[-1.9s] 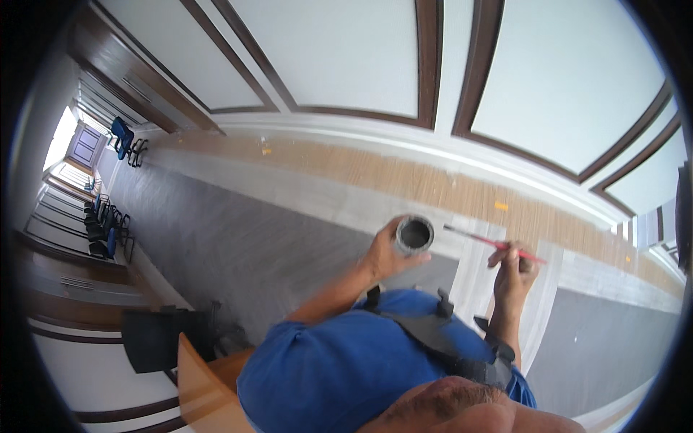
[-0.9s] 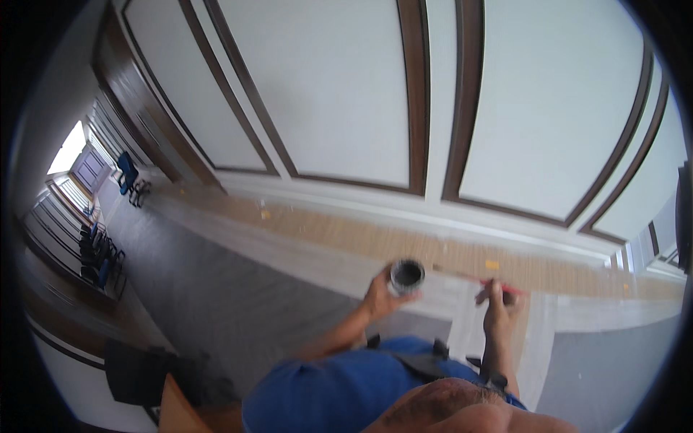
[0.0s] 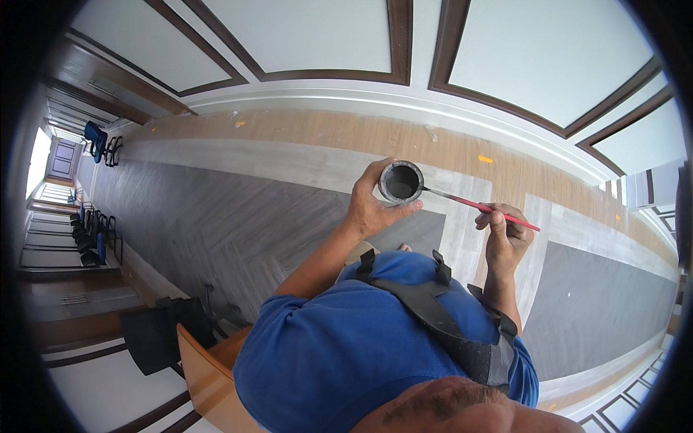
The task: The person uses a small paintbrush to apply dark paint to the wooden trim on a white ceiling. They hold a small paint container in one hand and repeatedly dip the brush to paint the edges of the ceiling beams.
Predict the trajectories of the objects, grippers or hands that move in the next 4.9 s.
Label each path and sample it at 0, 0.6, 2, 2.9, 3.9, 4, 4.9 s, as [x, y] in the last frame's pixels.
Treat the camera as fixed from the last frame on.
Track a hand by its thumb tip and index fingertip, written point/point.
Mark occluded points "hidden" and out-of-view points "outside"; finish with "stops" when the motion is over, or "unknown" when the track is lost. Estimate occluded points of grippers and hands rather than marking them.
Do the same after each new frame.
small paint can: [401, 182] [397, 180] [399, 179] [403, 182] [483, 152] [501, 156] [613, 210]
thin red paintbrush: [481, 208] [482, 201] [484, 196] [488, 197] [550, 207] [556, 213] [628, 258]
left hand: [416, 206]/[395, 161] [416, 204]/[395, 159] [417, 204]/[398, 159] [420, 207]/[404, 163] [484, 175]/[493, 136] [500, 178]/[511, 143] [610, 226]/[616, 207]
right hand: [497, 213]/[494, 206] [497, 206]/[493, 201] [500, 201]/[495, 194] [506, 200]/[500, 195] [564, 216]/[558, 213] [569, 223]/[564, 219] [628, 266]/[631, 263]

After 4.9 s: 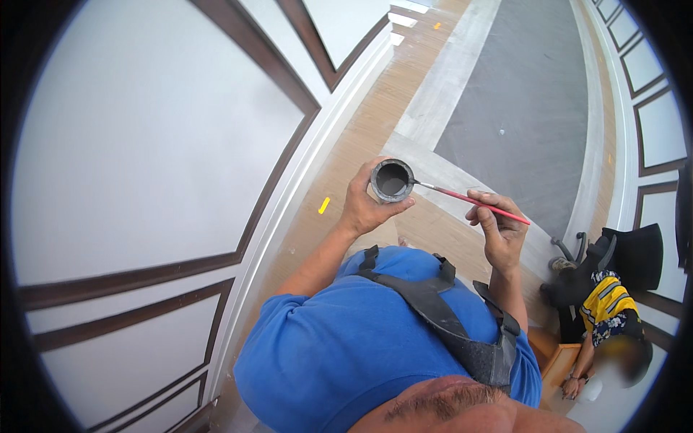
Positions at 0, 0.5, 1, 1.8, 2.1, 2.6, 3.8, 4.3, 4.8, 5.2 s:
small paint can: [391, 181] [440, 79] [457, 32] outside outside outside outside outside outside outside
thin red paintbrush: [472, 201] [515, 88] [517, 34] outside outside outside outside outside outside outside
left hand: [411, 203]/[391, 162] [456, 97]/[441, 67] [471, 43]/[457, 25] outside outside outside outside outside outside outside
right hand: [483, 211]/[484, 198] [522, 96]/[521, 89] [525, 38]/[522, 35] outside outside outside outside outside outside outside

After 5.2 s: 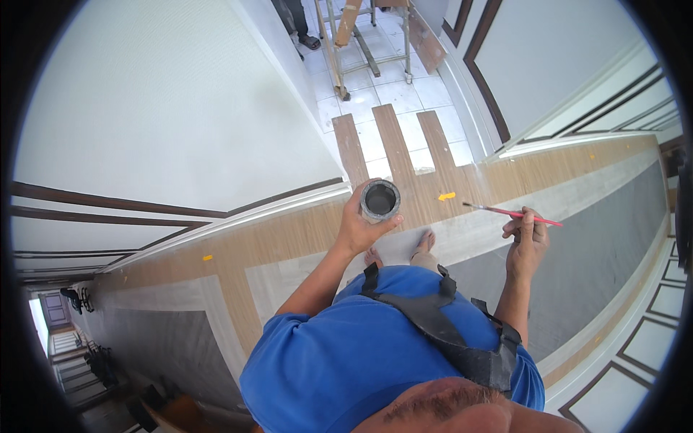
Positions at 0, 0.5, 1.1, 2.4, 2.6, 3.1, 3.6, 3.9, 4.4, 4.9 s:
small paint can: [379, 200] [387, 122] [404, 50] outside outside outside outside outside outside outside
thin red paintbrush: [513, 213] [526, 113] [506, 36] outside outside outside outside outside outside outside
left hand: [400, 220]/[381, 183] [409, 130]/[385, 114] [421, 57]/[399, 43] outside outside outside outside outside outside outside
right hand: [529, 213]/[522, 207] [538, 113]/[528, 110] [517, 32]/[508, 36] outside outside outside outside outside outside outside

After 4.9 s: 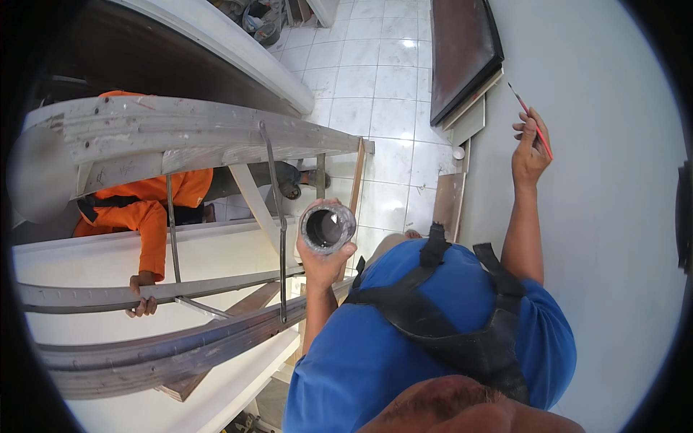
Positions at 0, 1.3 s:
small paint can: [327, 227] outside
thin red paintbrush: [532, 120] outside
left hand: [357, 244]/[320, 200] outside
right hand: [530, 119]/[530, 108] outside

